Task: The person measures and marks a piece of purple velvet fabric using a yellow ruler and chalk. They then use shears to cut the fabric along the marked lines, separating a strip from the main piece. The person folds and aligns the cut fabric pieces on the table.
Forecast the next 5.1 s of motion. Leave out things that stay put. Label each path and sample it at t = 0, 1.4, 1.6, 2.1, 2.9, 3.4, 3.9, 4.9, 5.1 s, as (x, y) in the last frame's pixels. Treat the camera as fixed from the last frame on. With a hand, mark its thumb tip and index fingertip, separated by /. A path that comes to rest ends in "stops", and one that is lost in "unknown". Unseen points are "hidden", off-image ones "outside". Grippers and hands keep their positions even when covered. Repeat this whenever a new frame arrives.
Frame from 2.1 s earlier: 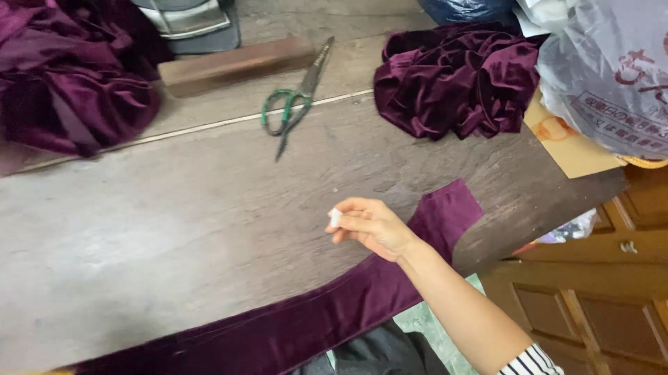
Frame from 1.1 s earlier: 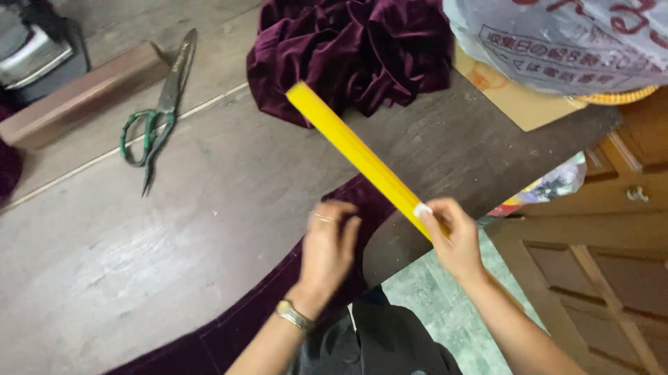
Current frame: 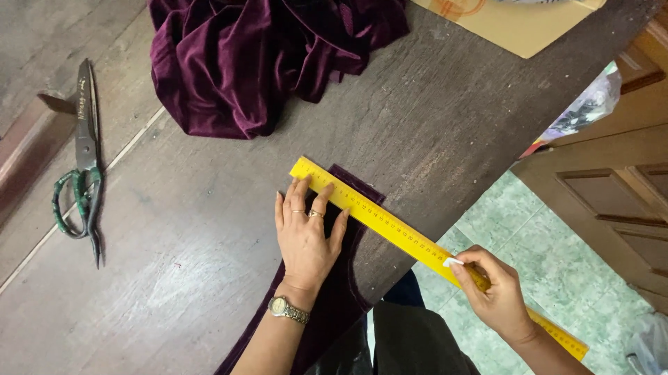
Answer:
white tailor's chalk: (452, 262) (453, 263) (453, 261) (454, 259) (379, 190) (364, 173) (363, 174) (341, 163) (336, 163)
left hand: (346, 210)/(330, 187) (347, 209)/(331, 186) (348, 208)/(331, 186) (349, 208)/(332, 187) (360, 214)/(341, 189) (363, 213)/(343, 187) (365, 212)/(346, 186) (366, 209)/(345, 179) (370, 213)/(343, 183)
right hand: (453, 273)/(456, 266) (454, 270)/(457, 266) (455, 271)/(458, 265) (454, 273)/(457, 264) (384, 190)/(374, 188) (370, 172)/(365, 162) (369, 173)/(361, 164) (348, 165)/(342, 159) (345, 165)/(337, 160)

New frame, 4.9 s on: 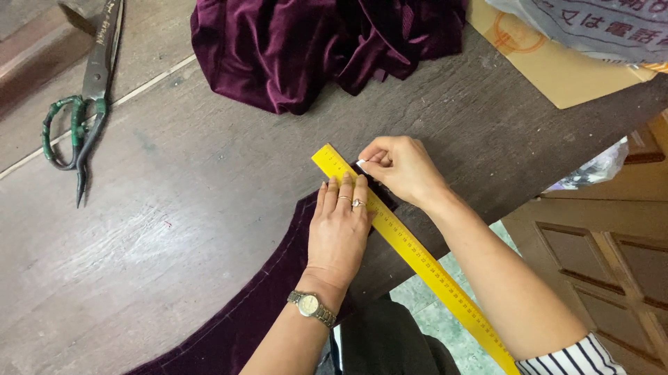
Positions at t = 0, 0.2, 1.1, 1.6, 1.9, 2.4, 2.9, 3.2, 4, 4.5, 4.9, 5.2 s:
yellow ruler: (430, 271) (430, 271) (429, 272) (431, 274) (431, 276) (430, 274) (429, 267) (356, 307) (147, 323) (111, 301) outside outside
white tailor's chalk: (360, 164) (356, 161) (380, 184) (386, 190) (389, 195) (441, 242) (445, 279) (385, 321) (229, 245) (225, 215) (217, 264) (204, 340)
left hand: (373, 214)/(361, 180) (375, 219)/(358, 183) (382, 220)/(357, 181) (383, 218)/(358, 180) (383, 218)/(357, 181) (379, 215)/(357, 182) (352, 209)/(348, 174) (267, 281)/(274, 239) (152, 337)/(129, 309) (111, 349)/outside outside outside
right hand: (367, 167)/(363, 159) (364, 166)/(358, 159) (385, 190)/(380, 186) (391, 196)/(386, 191) (394, 200)/(388, 195) (449, 245)/(446, 233) (451, 282)/(451, 281) (387, 325)/(391, 322) (235, 242)/(238, 236) (231, 210)/(232, 206) (220, 260)/(221, 257) (201, 338)/(206, 330)

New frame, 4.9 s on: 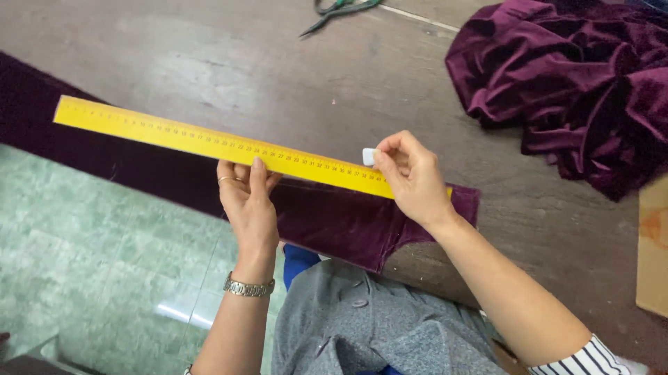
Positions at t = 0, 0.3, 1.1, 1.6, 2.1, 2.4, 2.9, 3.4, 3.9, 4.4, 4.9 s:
yellow ruler: (256, 154) (196, 171) (232, 211) (276, 235) (277, 210) (226, 189) (208, 90) (252, 213) (252, 223) stops
white tailor's chalk: (369, 156) (324, 186) (342, 212) (364, 201) (378, 189) (353, 185) (424, 177) (394, 282) (374, 283) (370, 280) (368, 278)
left hand: (257, 163)/(232, 144) (230, 180)/(214, 169) (278, 214)/(290, 229) (346, 241)/(345, 215) (331, 217)/(321, 189) (198, 169)/(184, 179) (230, 66)/(234, 68) (312, 241)/(338, 228) (312, 248)/(335, 235) stops
right hand: (375, 156)/(375, 155) (327, 183)/(330, 183) (346, 207)/(349, 207) (370, 198)/(371, 198) (384, 185)/(384, 185) (360, 182)/(361, 183) (431, 179)/(433, 182) (393, 286)/(395, 285) (374, 288)/(379, 285) (370, 282)/(376, 281) (368, 279)/(373, 280)

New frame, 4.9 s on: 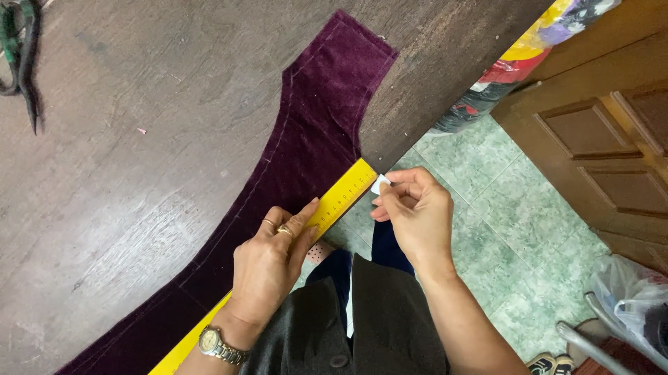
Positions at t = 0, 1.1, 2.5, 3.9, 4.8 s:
yellow ruler: (242, 292) (214, 324) outside (323, 209) (324, 216)
white tailor's chalk: (380, 184) (339, 247) (259, 242) (260, 145) (304, 172)
left hand: (313, 231)/(314, 198) (300, 236)/(301, 204) outside (290, 184)/(256, 189) (285, 190)/(253, 195)
right hand: (381, 185)/(384, 180) (342, 248)/(342, 239) (252, 226)/(255, 226) (266, 141)/(255, 143) (310, 164)/(297, 169)

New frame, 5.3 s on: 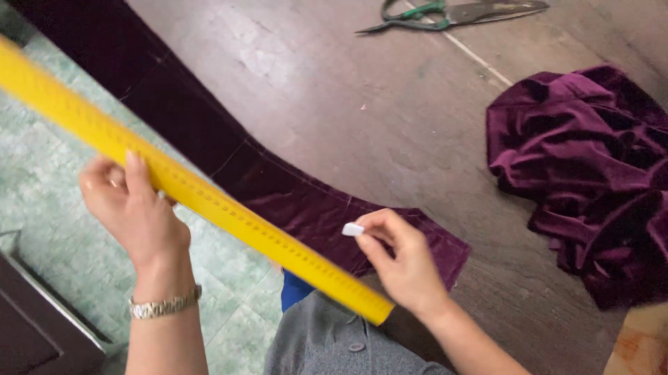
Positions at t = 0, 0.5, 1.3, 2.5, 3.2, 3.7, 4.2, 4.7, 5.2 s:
yellow ruler: (188, 187) (281, 211) (271, 225) (264, 225) (265, 225) (264, 225) (274, 227) (269, 227) (266, 228)
white tailor's chalk: (353, 229) (390, 203) (429, 196) (430, 197) (432, 198) (430, 203) (424, 201) stops
left hand: (132, 157)/(125, 167) (345, 238)/(337, 195) (345, 244)/(353, 214) stops
right hand: (359, 238)/(358, 230) (395, 213)/(396, 213) (434, 196)/(427, 193) (436, 196)/(431, 193) (438, 197)/(432, 195) (434, 203)/(429, 201) (430, 202)/(425, 201) stops

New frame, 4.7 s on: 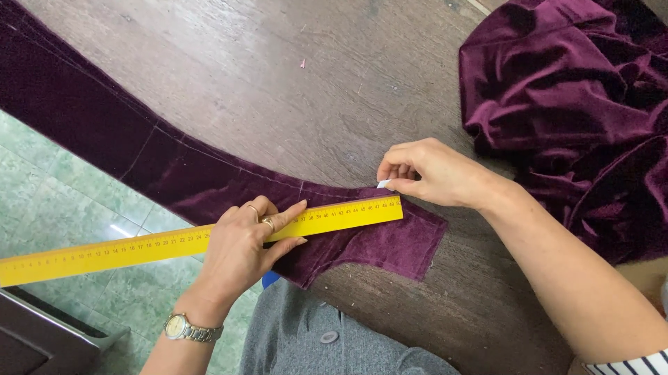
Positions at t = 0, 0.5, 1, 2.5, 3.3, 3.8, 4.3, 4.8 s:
yellow ruler: (200, 241) (197, 242) (192, 241) (170, 221) (147, 208) (147, 200) (138, 199) (125, 184)
white tailor's chalk: (383, 184) (381, 186) (387, 187) (360, 189) (358, 187) (355, 187) (334, 187) (345, 187)
left hand: (297, 240)/(303, 205) (298, 238)/(302, 205) (298, 238)/(304, 203) (279, 231)/(286, 197) (258, 227)/(269, 192) (257, 223)/(268, 189) (259, 222)/(271, 189) (237, 216)/(250, 183)
right hand: (391, 186)/(385, 185) (389, 187)/(384, 186) (391, 186)/(388, 187) (366, 188)/(363, 190) (364, 186)/(362, 187) (361, 187)/(360, 188) (338, 186)/(340, 189) (352, 187)/(353, 188)

